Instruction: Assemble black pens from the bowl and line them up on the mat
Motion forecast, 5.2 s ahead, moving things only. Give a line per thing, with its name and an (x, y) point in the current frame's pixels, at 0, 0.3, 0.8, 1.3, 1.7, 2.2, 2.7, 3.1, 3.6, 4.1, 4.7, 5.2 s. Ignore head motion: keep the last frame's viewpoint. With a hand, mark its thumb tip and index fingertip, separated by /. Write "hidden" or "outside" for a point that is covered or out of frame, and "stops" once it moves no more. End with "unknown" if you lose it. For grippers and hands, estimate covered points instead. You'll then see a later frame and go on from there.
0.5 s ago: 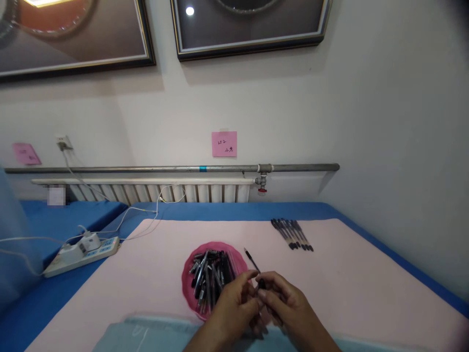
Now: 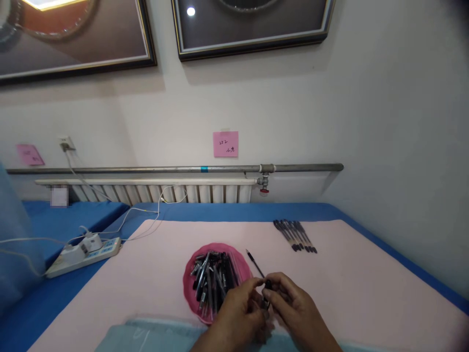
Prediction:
left hand: (269, 315)/(272, 284) (267, 314)/(272, 285) (266, 316)/(272, 289) (265, 316)/(273, 290) (265, 318)/(274, 291) (265, 318)/(273, 297) (265, 319)/(272, 302) (270, 316)/(275, 301) (272, 318)/(275, 304) (277, 320)/(276, 310) (272, 320)/(276, 312) (265, 306)/(265, 281)
right hand: (264, 288)/(261, 286) (263, 288)/(259, 284) (263, 292)/(258, 286) (264, 293)/(257, 286) (263, 292)/(256, 285) (268, 298)/(254, 279) (273, 304)/(254, 278) (274, 305)/(256, 280) (274, 307)/(254, 281) (273, 308)/(251, 277) (272, 306)/(251, 277) (269, 295)/(257, 271)

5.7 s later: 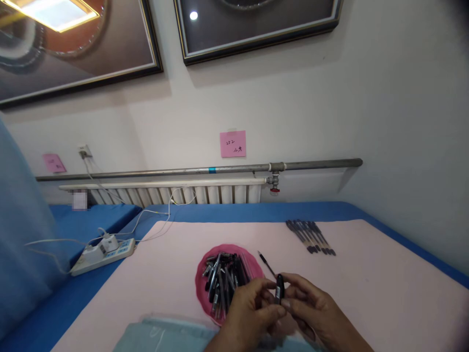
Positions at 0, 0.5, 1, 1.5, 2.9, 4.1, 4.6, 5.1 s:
black and clear pen cap: (279, 288) (280, 290) (279, 290) (280, 290) (285, 297) (284, 300) (281, 299) (307, 278)
left hand: (287, 310)/(283, 290) (289, 311)/(283, 293) (290, 309)/(284, 295) (291, 309)/(284, 297) (293, 320)/(290, 304) (288, 324)/(288, 311) (284, 318)/(287, 310) (270, 288)/(268, 280)
right hand: (282, 295)/(276, 278) (282, 296)/(276, 278) (282, 297)/(276, 276) (281, 297)/(274, 278) (284, 309)/(284, 304) (289, 313)/(284, 306) (283, 291)/(277, 283) (306, 269)/(308, 275)

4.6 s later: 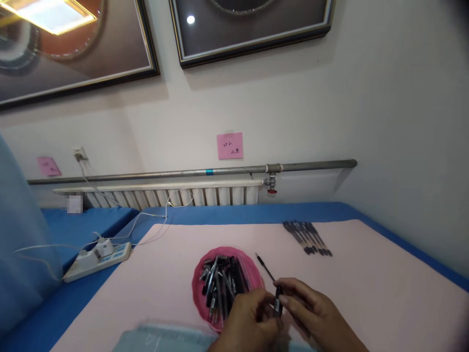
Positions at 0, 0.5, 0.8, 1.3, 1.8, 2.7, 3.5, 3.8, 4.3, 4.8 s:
black and clear pen cap: (278, 301) (304, 279) (297, 278) (295, 279) (284, 288) (281, 281) (283, 281) (283, 281) (283, 283) (264, 284)
left hand: (281, 321)/(284, 313) (267, 290)/(266, 282) (265, 289)/(265, 282) (265, 290)/(267, 285) (269, 299)/(279, 297) (279, 295)/(278, 285) (273, 292)/(273, 285) (273, 292)/(274, 286) (273, 292)/(274, 289) (265, 294)/(267, 291)
right hand: (280, 294)/(274, 285) (303, 271)/(305, 276) (298, 271)/(299, 274) (297, 266)/(296, 272) (282, 276)/(286, 287) (290, 275)/(286, 276) (292, 276)/(285, 275) (292, 275)/(286, 276) (292, 275)/(286, 278) (285, 276)/(278, 278)

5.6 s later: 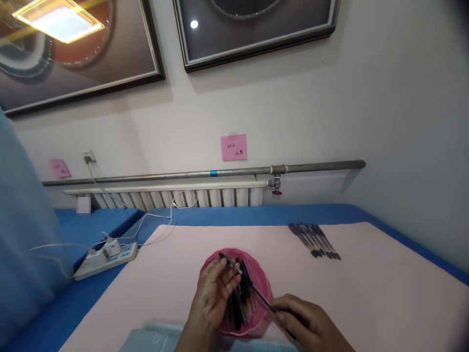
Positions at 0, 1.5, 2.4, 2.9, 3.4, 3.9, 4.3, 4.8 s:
black pen: (263, 299) (265, 300) (344, 244) (336, 245) (332, 243) stops
black and clear pen cap: (229, 262) (241, 266) hidden hidden hidden hidden hidden hidden
left hand: (227, 259)/(226, 260) (245, 266)/(241, 264) (249, 273)/(245, 267) (235, 265)/(231, 259) (196, 251)/(199, 254) (219, 281)/(222, 282) (221, 285)/(222, 288) (216, 256)/(216, 265)
right hand: (275, 310)/(267, 314) (272, 312)/(269, 321) (352, 253)/(345, 257) (345, 248)/(345, 251) (271, 241)/(266, 240) (256, 238)/(250, 241) (248, 268)/(244, 274) (238, 276)/(235, 285)

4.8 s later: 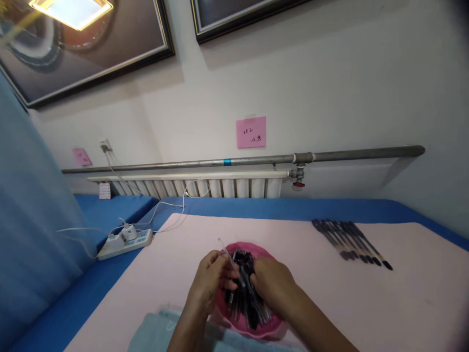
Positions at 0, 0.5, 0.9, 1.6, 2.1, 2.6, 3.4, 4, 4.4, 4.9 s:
clear pen barrel: (228, 255) (232, 255) (245, 259) (247, 265) (239, 265) (211, 253) (212, 253) (238, 259) (241, 262) (242, 262)
black ink refill: hidden (264, 236) (276, 227) (270, 230) (240, 249) (208, 237) (211, 237) (242, 249) (246, 253) (247, 255)
left hand: (231, 251)/(230, 261) (236, 256)/(235, 252) (246, 265)/(247, 258) (248, 269)/(250, 262) (242, 258)/(244, 252) (211, 245)/(212, 236) (213, 247)/(215, 240) (241, 256)/(244, 263) (245, 261)/(246, 269) (245, 262)/(245, 271)
right hand: (254, 273)/(251, 282) (262, 234)/(262, 243) (281, 217)/(278, 223) (271, 223)/(268, 230) (262, 229)/(259, 233) (249, 252)/(248, 259) (243, 297)/(241, 298) (263, 230)/(264, 233) (262, 232)/(264, 236) (260, 235)/(262, 239)

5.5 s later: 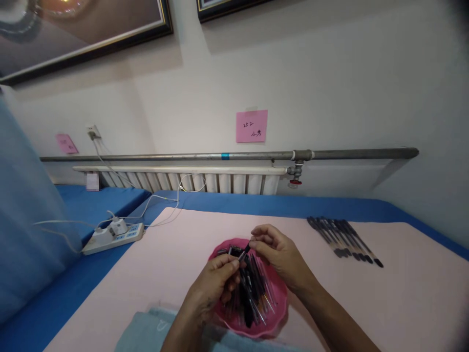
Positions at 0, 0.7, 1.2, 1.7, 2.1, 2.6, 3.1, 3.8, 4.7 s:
clear pen barrel: (238, 261) (232, 256) (192, 244) (193, 243) (194, 242) (193, 241) (191, 240) (195, 240) (261, 276)
black pen grip sleeve: (248, 248) (237, 240) (183, 227) (179, 231) (183, 230) (182, 228) (178, 227) (184, 225) (267, 261)
left hand: (243, 257)/(242, 266) (236, 250)/(236, 257) (191, 240)/(193, 234) (190, 238)/(190, 235) (193, 239)/(193, 235) (193, 237)/(193, 234) (191, 235)/(189, 233) (195, 235)/(195, 234) (263, 281)/(266, 282)
right hand: (250, 241)/(252, 235) (241, 243)/(238, 242) (242, 254)/(237, 256) (239, 265)/(232, 270) (234, 277)/(214, 266) (225, 269)/(223, 276) (218, 267)/(218, 270) (219, 266)/(215, 267) (288, 249)/(285, 253)

